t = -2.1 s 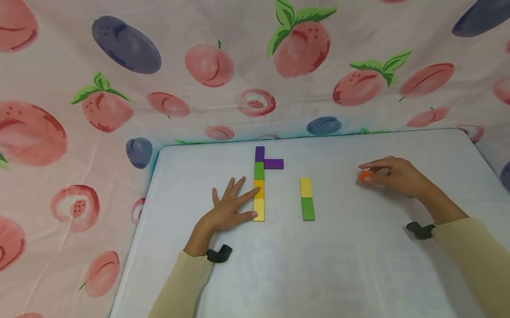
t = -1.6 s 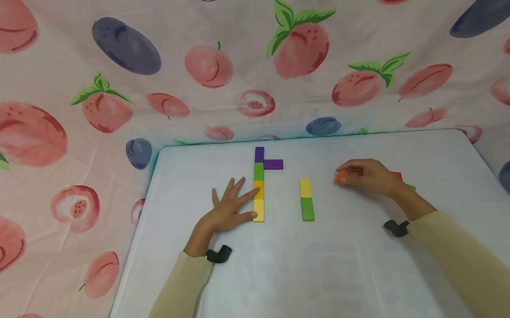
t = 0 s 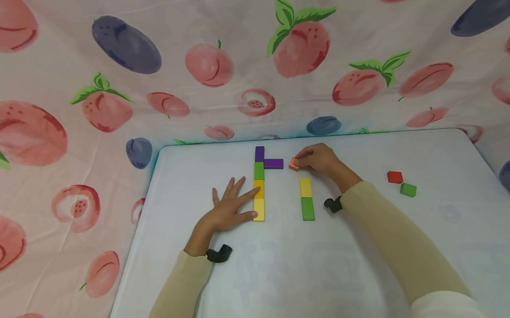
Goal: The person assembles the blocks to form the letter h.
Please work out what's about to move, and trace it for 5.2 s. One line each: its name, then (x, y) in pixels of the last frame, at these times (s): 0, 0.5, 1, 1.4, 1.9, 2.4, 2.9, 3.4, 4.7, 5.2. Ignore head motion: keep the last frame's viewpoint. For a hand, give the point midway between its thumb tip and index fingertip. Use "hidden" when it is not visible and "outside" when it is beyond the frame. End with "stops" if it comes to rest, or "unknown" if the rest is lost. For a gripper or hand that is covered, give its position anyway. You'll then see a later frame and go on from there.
right hand: (296, 161) (294, 162) (293, 162) (296, 164) (296, 164) (296, 164) (295, 164) (295, 164) (299, 160) (327, 151)

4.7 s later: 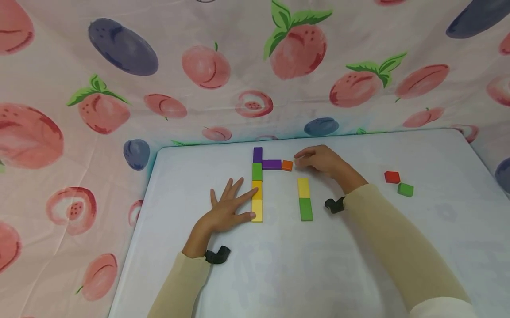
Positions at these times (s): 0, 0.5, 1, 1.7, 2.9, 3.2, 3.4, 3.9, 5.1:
small red block: (392, 178) (392, 178) (392, 177) (391, 177) (383, 176) (370, 174) (358, 176) (331, 175) (303, 169)
right hand: (297, 161) (325, 152) (366, 158) (392, 173) (378, 173) (366, 173) (355, 174) (332, 171) (306, 166)

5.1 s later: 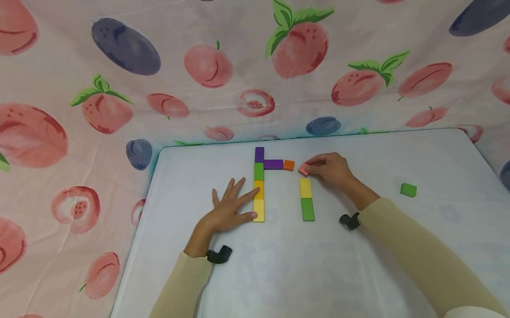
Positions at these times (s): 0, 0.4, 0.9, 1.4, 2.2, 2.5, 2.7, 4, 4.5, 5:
right hand: (307, 166) (305, 166) (304, 166) (306, 168) (305, 167) (305, 167) (305, 167) (305, 167) (310, 165) (342, 164)

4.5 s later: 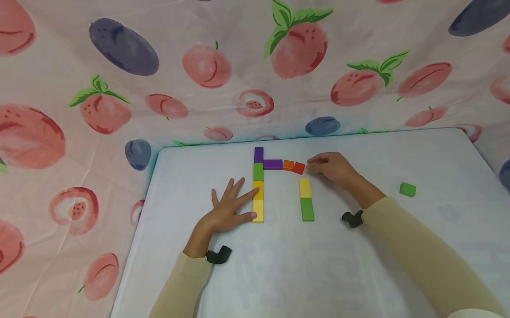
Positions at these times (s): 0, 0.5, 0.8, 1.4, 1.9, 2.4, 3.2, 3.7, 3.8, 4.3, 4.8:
small green block: (408, 189) (408, 189) (408, 189) (408, 189) (408, 189) (408, 190) (406, 188) (379, 180) (372, 180) (342, 177) (316, 174)
right hand: (309, 165) (341, 164) (373, 166) (413, 181) (420, 191) (412, 189) (409, 191) (381, 182) (374, 181) (345, 178) (319, 175)

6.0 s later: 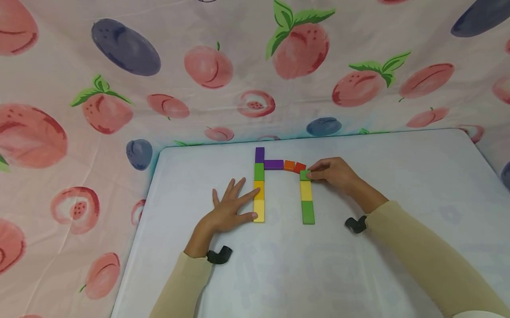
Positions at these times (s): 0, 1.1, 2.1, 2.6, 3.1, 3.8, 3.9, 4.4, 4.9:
right hand: (308, 173) (308, 177) (308, 195) (308, 195) (307, 190) (307, 188) (307, 188) (306, 202) (306, 203)

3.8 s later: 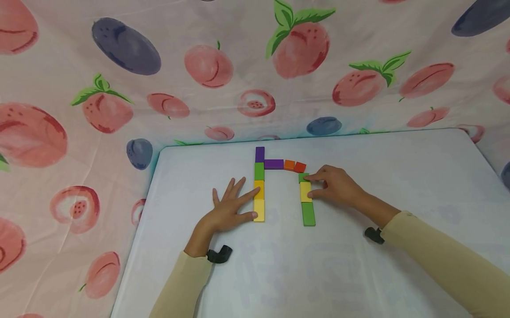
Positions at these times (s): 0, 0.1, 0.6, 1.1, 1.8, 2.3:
right hand: (307, 187) (307, 187) (306, 202) stops

